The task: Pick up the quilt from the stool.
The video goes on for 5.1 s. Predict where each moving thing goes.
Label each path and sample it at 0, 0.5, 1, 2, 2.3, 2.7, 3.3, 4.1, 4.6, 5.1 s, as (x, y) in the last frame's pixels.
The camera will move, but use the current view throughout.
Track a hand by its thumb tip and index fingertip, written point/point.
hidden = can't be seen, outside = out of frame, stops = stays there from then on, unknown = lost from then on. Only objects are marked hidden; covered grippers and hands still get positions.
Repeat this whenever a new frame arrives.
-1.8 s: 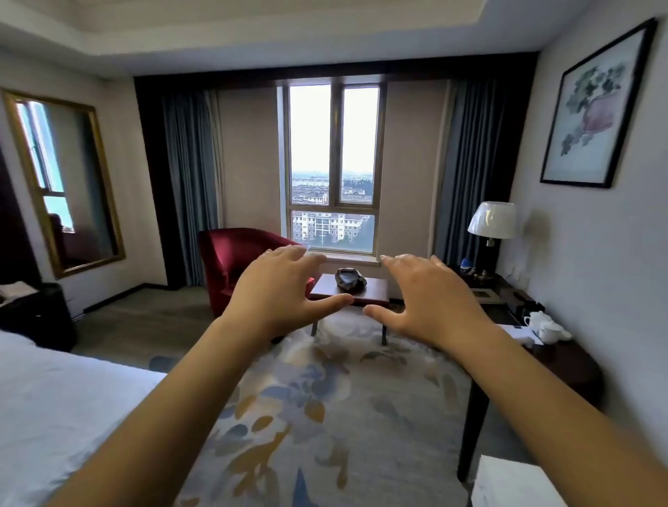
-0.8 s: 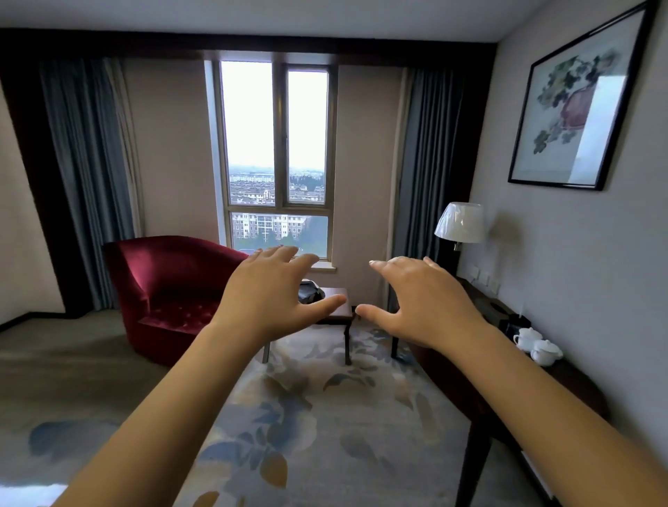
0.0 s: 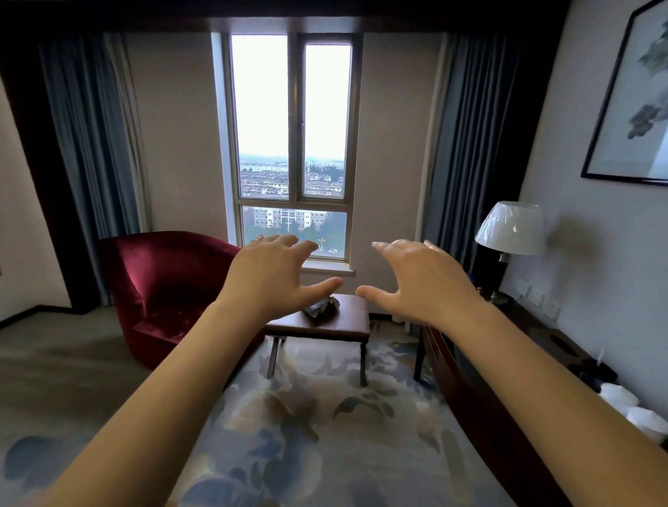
left hand: (339, 280)/(317, 246) (313, 222)/(305, 206) (331, 205)/(322, 195) (333, 188)/(328, 183) (331, 188)/(326, 183) (333, 184)/(328, 179) (322, 184)/(317, 180) (321, 212)/(318, 209) (321, 245)/(317, 245) (320, 274)/(316, 275)
right hand: (354, 287)/(371, 239) (328, 229)/(346, 208) (341, 208)/(351, 193) (339, 190)/(346, 181) (337, 189)/(344, 182) (339, 185)/(343, 179) (328, 186)/(331, 181) (324, 211)/(328, 207) (323, 247)/(327, 245) (323, 279)/(326, 275)

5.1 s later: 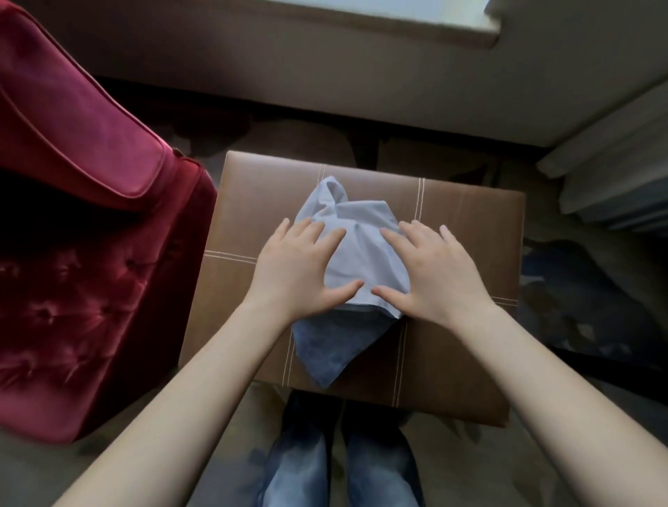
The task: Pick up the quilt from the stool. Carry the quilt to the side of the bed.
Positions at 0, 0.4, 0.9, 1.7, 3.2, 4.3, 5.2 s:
gray, blue and red quilt: (350, 274) (344, 272) (339, 261) (340, 258) hidden hidden hidden
left hand: (359, 278)/(339, 233) (344, 334)/(343, 254) (331, 311)/(328, 262) (327, 290)/(325, 250) unknown
right hand: (375, 291)/(388, 230) (382, 335)/(353, 251) (352, 307)/(340, 258) (366, 304)/(353, 270) unknown

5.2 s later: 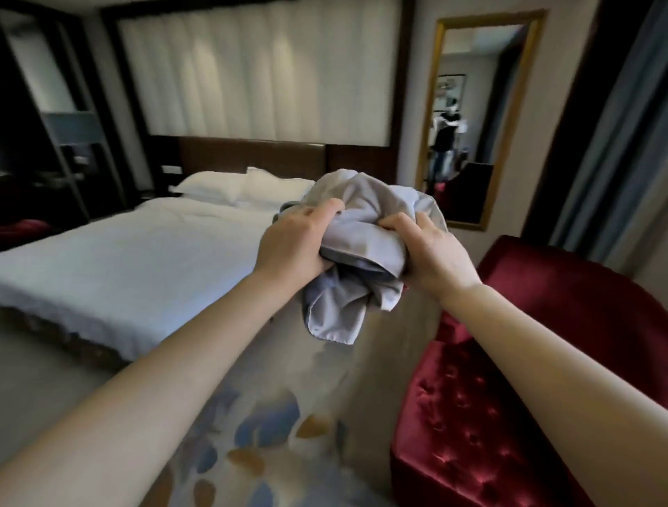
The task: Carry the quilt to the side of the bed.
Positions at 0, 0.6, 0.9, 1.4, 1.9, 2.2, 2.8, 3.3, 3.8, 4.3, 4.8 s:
gray, blue and red quilt: (358, 243) (185, 265) (99, 264) (29, 251) (47, 209) (55, 199) (40, 182) (45, 175) (44, 165) (24, 159) (25, 159)
left hand: (328, 249)/(338, 206) (156, 277)/(149, 232) (63, 275)/(52, 227) outside (24, 220)/(8, 183) (38, 208)/(23, 176) (25, 186)/(15, 161) (31, 179)/(23, 158) (35, 169)/(26, 150) (14, 160)/(11, 145) (16, 162)/(14, 146)
right hand: (389, 264)/(383, 225) (225, 278)/(212, 239) (151, 273)/(128, 233) (75, 263)/(56, 223) (89, 216)/(62, 189) (92, 205)/(68, 182) (72, 191)/(54, 169) (69, 182)/(56, 164) (67, 172)/(56, 156) (44, 168)/(31, 150) (43, 167)/(30, 150)

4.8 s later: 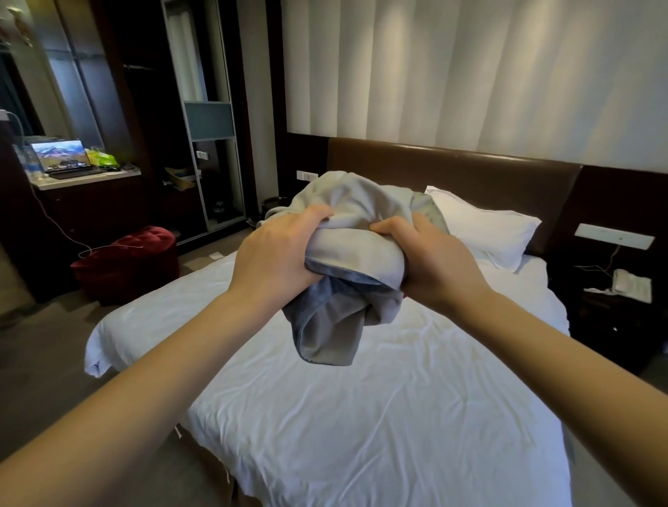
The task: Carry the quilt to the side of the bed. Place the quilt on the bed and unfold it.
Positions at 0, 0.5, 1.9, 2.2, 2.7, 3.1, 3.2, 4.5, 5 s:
gray, blue and red quilt: (352, 253) (317, 203) (286, 206) (285, 236) (286, 291) (287, 325) (288, 330) (282, 320) (290, 334)
left hand: (330, 262)/(331, 212) (297, 210)/(300, 172) (271, 206)/(282, 186) (272, 240)/(280, 221) (272, 290)/(279, 279) (275, 326)/(281, 316) (275, 331)/(281, 322) (274, 321)/(286, 303) (280, 337)/(283, 331)
right hand: (387, 275)/(374, 227) (342, 224)/(333, 186) (304, 225)/(300, 197) (300, 256)/(297, 232) (296, 312)/(298, 293) (296, 347)/(296, 328) (296, 352)/(296, 333) (283, 333)/(293, 312) (295, 333)/(295, 322)

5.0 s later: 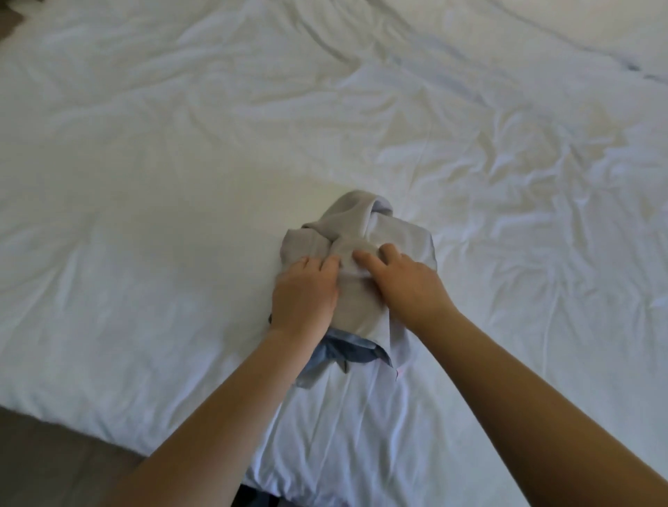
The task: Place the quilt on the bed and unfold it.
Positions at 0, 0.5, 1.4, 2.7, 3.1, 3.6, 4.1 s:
gray, blue and red quilt: (355, 282) (392, 281) (565, 330) (454, 293) (411, 303) (420, 309) (427, 293)
left hand: (330, 292)/(329, 272) (411, 290)/(402, 293) (619, 354)/(601, 345) (355, 222)/(362, 216) (330, 245)/(332, 235) (394, 255)/(393, 242) (375, 221)/(370, 222)
right hand: (371, 281)/(358, 248) (473, 302)/(460, 277) outside/(645, 328) (455, 282)/(439, 232) (401, 250)/(396, 231) (461, 320)/(463, 294) (541, 215)/(521, 200)

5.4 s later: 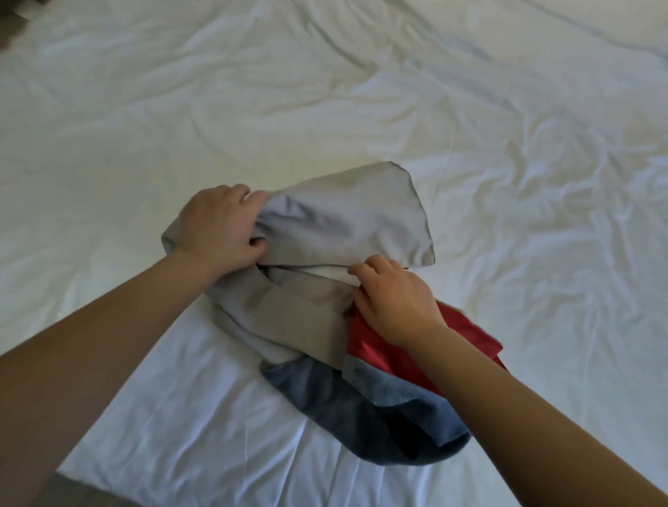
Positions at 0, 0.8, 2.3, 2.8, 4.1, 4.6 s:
gray, blue and red quilt: (329, 303) (284, 305) (405, 340) (426, 355) (404, 325) (428, 336)
left hand: (257, 238)/(258, 204) (152, 235)/(153, 212) (514, 381)/(522, 371) (534, 405)/(534, 406) (475, 296)/(458, 292) (523, 476)/(549, 466)
right hand: (355, 288)/(350, 269) (346, 296)/(346, 283) (561, 360)/(547, 324) outside (528, 327)/(522, 312) (643, 467)/(640, 455)

